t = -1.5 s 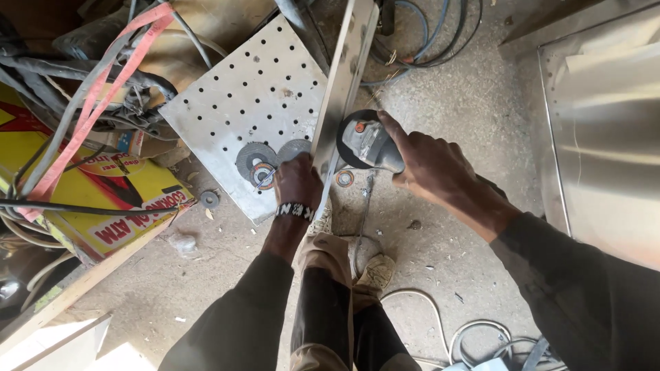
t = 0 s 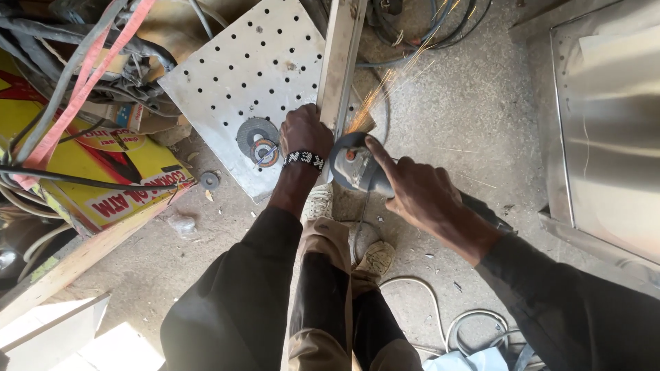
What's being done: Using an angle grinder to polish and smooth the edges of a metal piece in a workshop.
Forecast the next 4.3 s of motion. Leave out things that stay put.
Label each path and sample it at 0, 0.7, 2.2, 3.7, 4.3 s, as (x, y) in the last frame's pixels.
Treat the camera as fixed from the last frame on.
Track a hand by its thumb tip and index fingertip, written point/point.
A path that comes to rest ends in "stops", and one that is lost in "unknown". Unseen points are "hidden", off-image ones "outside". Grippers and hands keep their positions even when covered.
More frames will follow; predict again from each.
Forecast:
grey angle grinder: (371, 171) (394, 159) (372, 179) (377, 125) (385, 93)
long silver metal channel: (338, 70) (330, 78) (324, 89) (325, 83) (332, 76)
left hand: (318, 126)/(321, 120) (310, 125)/(312, 118) (313, 127)/(302, 122) (298, 140)/(299, 122) (297, 135)/(301, 123)
right hand: (393, 198)/(374, 139) (414, 195)/(401, 132) (389, 204)/(380, 154) (395, 156)/(388, 98) (400, 128)/(398, 66)

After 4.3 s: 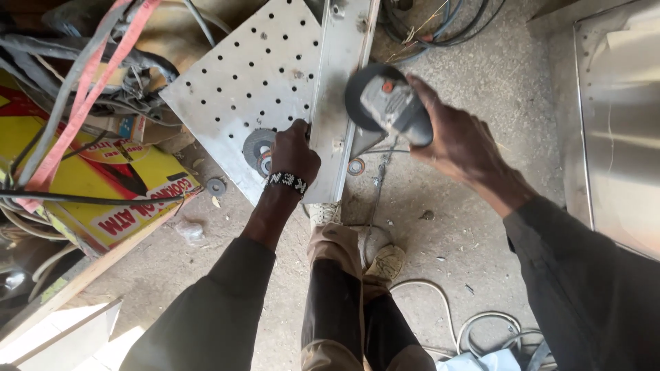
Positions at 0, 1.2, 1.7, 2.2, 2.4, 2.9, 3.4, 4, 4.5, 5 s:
grey angle grinder: (398, 110) (424, 71) (419, 29) (406, 132) (417, 87) (427, 70) (409, 140) (419, 99) (416, 250) (456, 98)
long silver metal channel: (339, 88) (329, 96) (332, 100) (333, 110) (333, 113) (343, 131) (341, 130) (344, 128) (347, 113) (358, 134)
left hand: (304, 151)/(308, 137) (297, 177)/(297, 157) (285, 178)/(296, 157) (305, 180)/(302, 161) (313, 169)/(301, 169) (315, 181)/(316, 186) (327, 180)/(332, 186) (327, 178)/(329, 185) (334, 171)/(339, 168) (347, 186)/(354, 188)
right hand: (414, 147)/(412, 82) (430, 114)/(437, 39) (417, 80)/outside (412, 167)/(418, 98) (422, 129)/(432, 53) (423, 120)/(443, 38) (406, 185)/(422, 107) (407, 156)/(436, 66) (421, 290)/(430, 225) (444, 154)/(485, 57)

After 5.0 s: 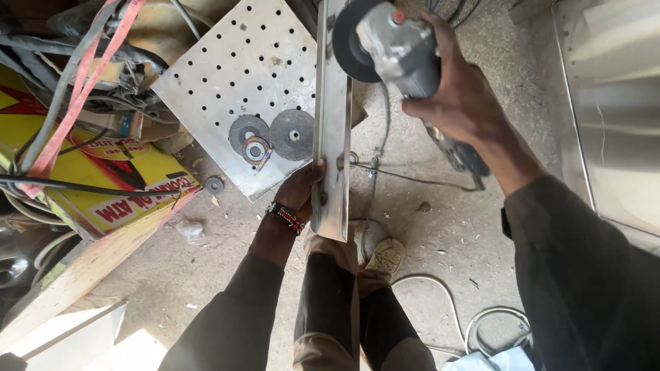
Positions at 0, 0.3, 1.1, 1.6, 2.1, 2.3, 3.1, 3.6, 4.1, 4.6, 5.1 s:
grey angle grinder: (405, 57) (383, 127) (381, 161) (379, 163) (384, 124) (381, 131) (392, 92) (370, 125) (390, 41) (378, 202) (453, 191)
long silver metal channel: (332, 111) (321, 104) (322, 99) (324, 101) (320, 111) (319, 110) (319, 104) (319, 98) (322, 101) (324, 90) (320, 95)
left hand: (322, 161)/(333, 167) (314, 153)/(326, 159) (317, 151)/(324, 148) (309, 144)/(315, 147) (300, 145)/(305, 152) (300, 145)/(295, 160) (295, 152)/(290, 166) (299, 153)/(296, 151) (295, 154)/(292, 148) (277, 152)/(268, 140) (337, 119)/(339, 121)
right hand: (401, 113)/(428, 15) (401, 182)/(394, 88) (397, 217)/(396, 123) (402, 221)/(395, 128) (404, 176)/(401, 88) (402, 184)/(398, 98) (402, 146)/(415, 57) (392, 163)/(383, 97) (392, 92)/(404, 14) (382, 240)/(394, 182) (436, 227)/(472, 166)

